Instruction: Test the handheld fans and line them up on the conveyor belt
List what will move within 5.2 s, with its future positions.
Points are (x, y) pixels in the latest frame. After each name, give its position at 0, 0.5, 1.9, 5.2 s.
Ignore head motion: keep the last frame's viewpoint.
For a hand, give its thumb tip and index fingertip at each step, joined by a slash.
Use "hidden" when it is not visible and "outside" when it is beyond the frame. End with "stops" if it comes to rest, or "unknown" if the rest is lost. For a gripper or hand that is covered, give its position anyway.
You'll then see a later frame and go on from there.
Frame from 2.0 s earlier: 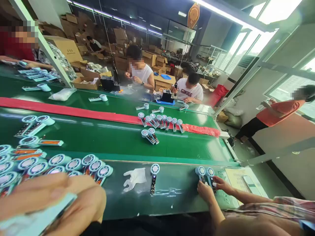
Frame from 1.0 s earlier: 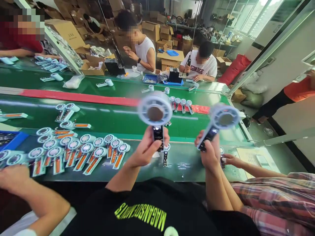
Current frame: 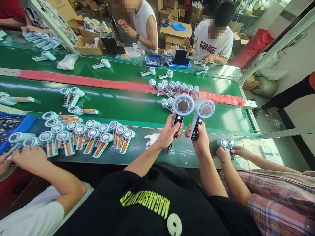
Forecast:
light blue handheld fan: (181, 113) (183, 115) (189, 117) (171, 122)
light blue handheld fan: (202, 117) (203, 119) (208, 119) outside
left hand: (181, 123)/(180, 118) (183, 123)/(182, 119) (188, 133)/(189, 121) (173, 134)/(173, 127)
right hand: (198, 125)/(196, 125) (198, 125)/(196, 124) (201, 132)/(198, 131) (267, 157)/(262, 153)

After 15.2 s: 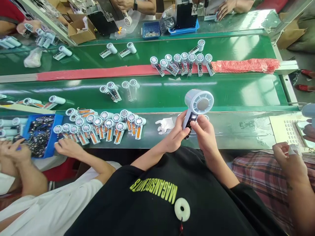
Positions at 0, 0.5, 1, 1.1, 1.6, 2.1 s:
light blue handheld fan: (195, 111) (196, 109) (196, 108) (195, 107) (193, 105) (197, 93)
left hand: (188, 129)/(189, 109) (187, 123)/(189, 109) (187, 122)/(190, 108) (186, 122)/(189, 108) (186, 117)/(189, 104) (188, 106)/(191, 96)
right hand: (190, 122)/(189, 117) (190, 119)/(190, 115) (190, 119)/(190, 114) (189, 120)/(188, 113) (187, 119)/(187, 111) (195, 104)/(191, 100)

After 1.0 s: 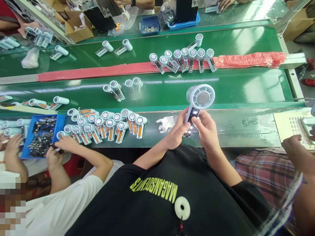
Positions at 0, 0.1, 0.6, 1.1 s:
light blue handheld fan: (198, 107) (197, 106) (195, 104) (198, 91)
left hand: (189, 122)/(191, 107) (188, 122)/(191, 106) (188, 117)/(191, 103) (189, 105)/(192, 94)
right hand: (192, 118)/(191, 113) (190, 120)/(189, 112) (188, 118)/(188, 110) (197, 103)/(193, 98)

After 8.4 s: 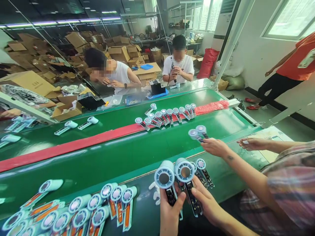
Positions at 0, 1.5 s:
light blue handheld fan: (168, 186) (176, 182)
light blue handheld fan: (188, 182) (191, 174)
left hand: (181, 191)/(173, 183) (178, 191)/(168, 176)
right hand: (192, 188)/(184, 173) (196, 182)/(191, 176)

